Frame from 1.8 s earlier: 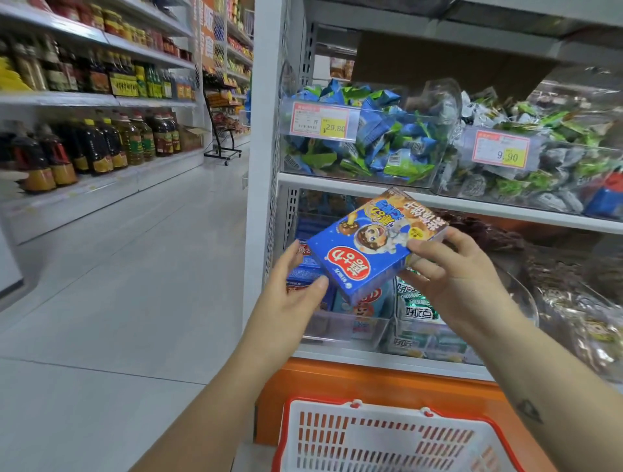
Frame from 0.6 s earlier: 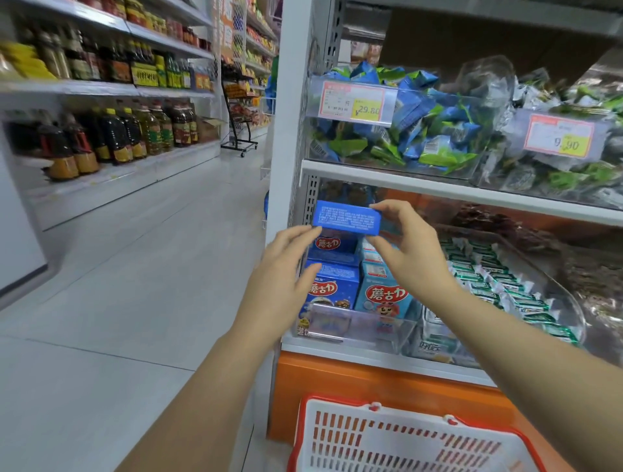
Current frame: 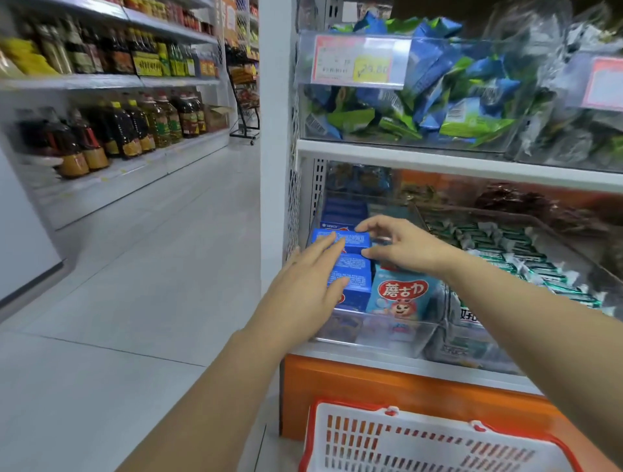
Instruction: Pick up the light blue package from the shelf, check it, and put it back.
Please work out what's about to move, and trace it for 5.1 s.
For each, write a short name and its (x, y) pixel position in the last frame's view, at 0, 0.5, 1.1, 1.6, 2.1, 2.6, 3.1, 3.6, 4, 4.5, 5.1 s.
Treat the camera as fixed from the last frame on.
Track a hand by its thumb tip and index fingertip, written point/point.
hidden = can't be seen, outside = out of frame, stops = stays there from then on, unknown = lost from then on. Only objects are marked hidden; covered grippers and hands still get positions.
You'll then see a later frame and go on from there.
dark blue biscuit box: (343, 222) (343, 222) (361, 201) (434, 237) (417, 254) (394, 257) (405, 246) (432, 266) (424, 242) (430, 229) (423, 265)
left hand: (347, 271)/(345, 229) (347, 253)/(343, 230) (345, 254)/(343, 231) (400, 269)/(392, 181) (360, 270)/(362, 222) (319, 245)/(339, 236) (327, 239)/(345, 254) (382, 274)/(377, 218) (344, 237)/(348, 203) (356, 242)/(351, 188) (394, 263)/(370, 216)
right hand: (362, 249)/(355, 234) (360, 226)/(356, 208) (374, 211)/(378, 179) (440, 257)/(446, 207) (473, 299)/(483, 234) (462, 257)/(473, 214) (486, 209)/(481, 174) (473, 286)/(473, 248) (472, 285)/(471, 219) (501, 243)/(467, 217) (421, 320)/(411, 250)

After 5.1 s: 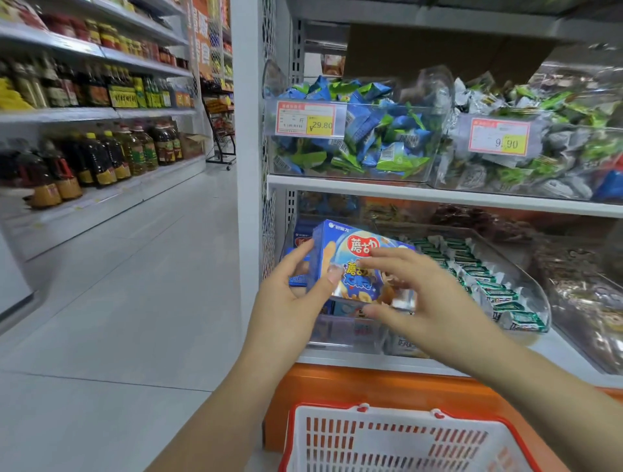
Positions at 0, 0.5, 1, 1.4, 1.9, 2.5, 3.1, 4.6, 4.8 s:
dark blue biscuit box: (360, 268) (360, 233) (318, 217) (310, 240) (314, 246) stops
dark blue biscuit box: (308, 236) (308, 236) (308, 236) (308, 236) (308, 236) (314, 223) (345, 234) (324, 245) (324, 245)
left hand: (341, 268)/(322, 234) (343, 268)/(335, 232) (284, 277)/(289, 254) (289, 283)/(294, 265) (312, 247)/(313, 243) (309, 247)/(310, 235) (317, 260)/(306, 225) (302, 276)/(302, 245) (304, 270)/(312, 249)
right hand: (362, 309)/(355, 258) (379, 266)/(366, 213) (342, 228)/(332, 197) (326, 242)/(319, 220) (328, 233)/(323, 224) (318, 228)/(319, 212) (358, 260)/(360, 209) (351, 275)/(370, 244) (332, 265)/(362, 236)

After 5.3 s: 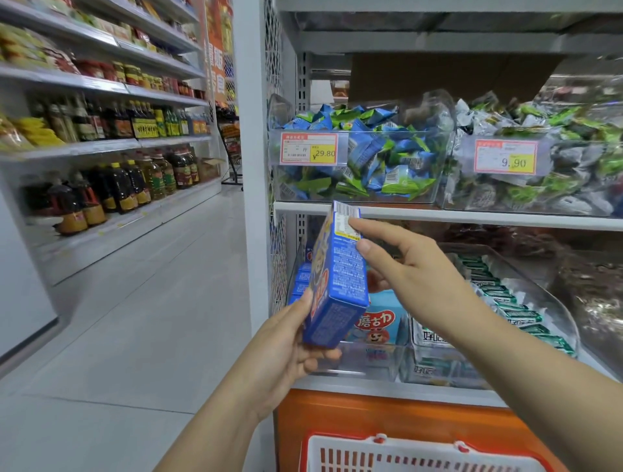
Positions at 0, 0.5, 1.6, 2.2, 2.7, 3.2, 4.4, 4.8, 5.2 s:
dark blue biscuit box: (336, 275) (348, 272) (346, 310) (324, 300) (338, 281) (317, 248) (330, 265) (330, 265) hidden
dark blue biscuit box: hidden hidden hidden (319, 252) hidden hidden (324, 251) (322, 249) (346, 247)
left hand: (315, 293)/(341, 297) (323, 302)/(311, 261) (305, 299)/(287, 260) (296, 285)/(308, 279) (333, 287)/(321, 234) (307, 277)/(297, 236) (327, 266)/(323, 258) (326, 267)/(321, 257) (324, 266)/(310, 257)
right hand: (355, 239)/(344, 214) (371, 269)/(373, 242) (387, 349)/(393, 309) (354, 347)/(333, 338) (351, 277)/(341, 247) (338, 257)/(332, 245) (328, 254)/(327, 243) (328, 253)/(326, 239) (360, 257)/(355, 234)

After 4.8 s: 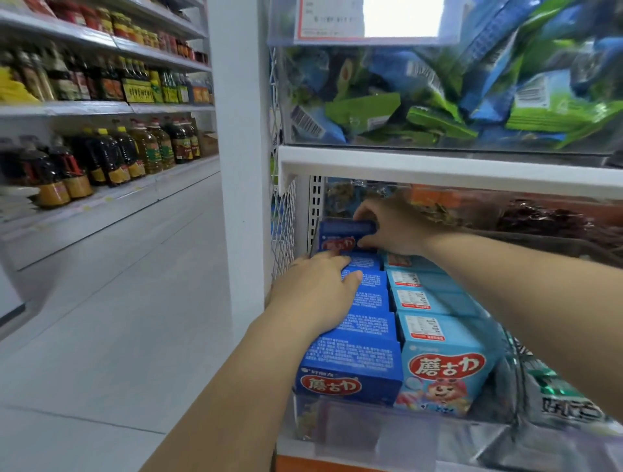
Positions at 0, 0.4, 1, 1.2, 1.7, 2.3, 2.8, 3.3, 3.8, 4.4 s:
dark blue biscuit box: (346, 236) (403, 238) (533, 384) (544, 395) (553, 466) (507, 426) (498, 426) (474, 408) (498, 364) (527, 376)
left hand: (359, 267)/(349, 249) (372, 273)/(344, 255) (425, 454)/(406, 355) outside/(369, 326) outside/(537, 363) outside/(436, 336) outside/(434, 420) (406, 471)/(344, 292) (435, 471)/(333, 286) (370, 429)/(389, 348)
right hand: (357, 244)/(354, 223) (435, 258)/(429, 215) unknown

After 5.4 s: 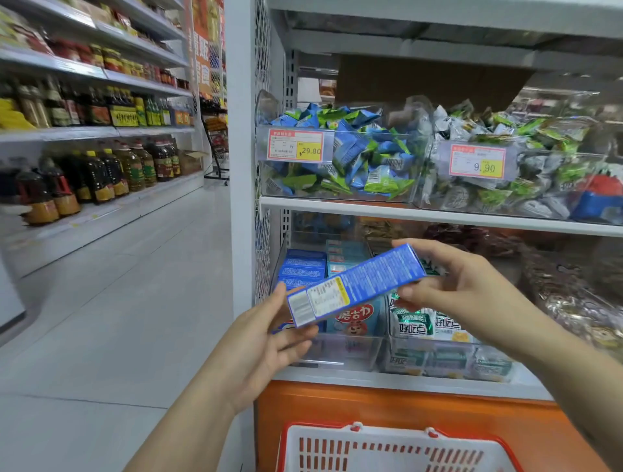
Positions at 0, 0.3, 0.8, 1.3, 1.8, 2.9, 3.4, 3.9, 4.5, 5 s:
dark blue biscuit box: (355, 285) (346, 287) (327, 242) (313, 230) (301, 244) hidden hidden hidden hidden hidden
light blue biscuit box: (355, 319) (355, 319) (355, 319) (355, 319) (355, 319) (353, 302) (401, 326) (433, 344) (482, 388) (464, 375)
left hand: (289, 286)/(317, 289) (309, 295)/(300, 269) (290, 272)/(295, 251) (308, 306)/(311, 272) (305, 309)/(311, 272) (301, 296)/(313, 259) (363, 349)/(367, 306) (407, 364)/(426, 325) (458, 400)/(473, 346) (398, 354)/(424, 326)
right hand: (394, 295)/(385, 245) (385, 273)/(378, 250) (351, 260)/(344, 227) (327, 224)/(333, 206) (314, 246)/(309, 243) (358, 292)/(353, 263) (444, 337)/(437, 298) (494, 378)/(496, 337) (512, 413)/(491, 356) (502, 423)/(501, 351)

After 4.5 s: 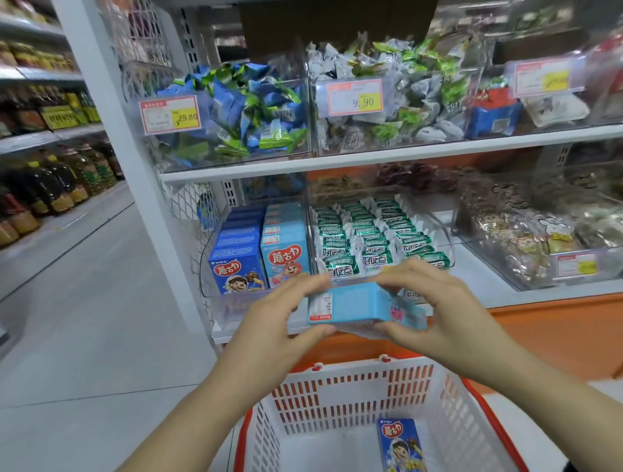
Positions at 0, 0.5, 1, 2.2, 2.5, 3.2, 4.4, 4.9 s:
light blue biscuit box: (365, 308) (354, 301) (338, 291) (356, 287) (352, 283) (338, 276) (280, 254) (286, 270)
left hand: (339, 322)/(341, 273) (289, 295)/(304, 265) (291, 297)/(304, 276) (313, 297)/(290, 266) (301, 296)/(299, 262) (288, 280)/(285, 257) (262, 251)/(274, 223) (288, 269)/(283, 246)
right hand: (375, 323)/(359, 279) (379, 333)/(372, 273) (380, 321)/(374, 270) (397, 292)/(394, 255) (398, 280)/(397, 248) (388, 289)/(388, 274) (315, 274)/(309, 249) (315, 270)/(309, 249)

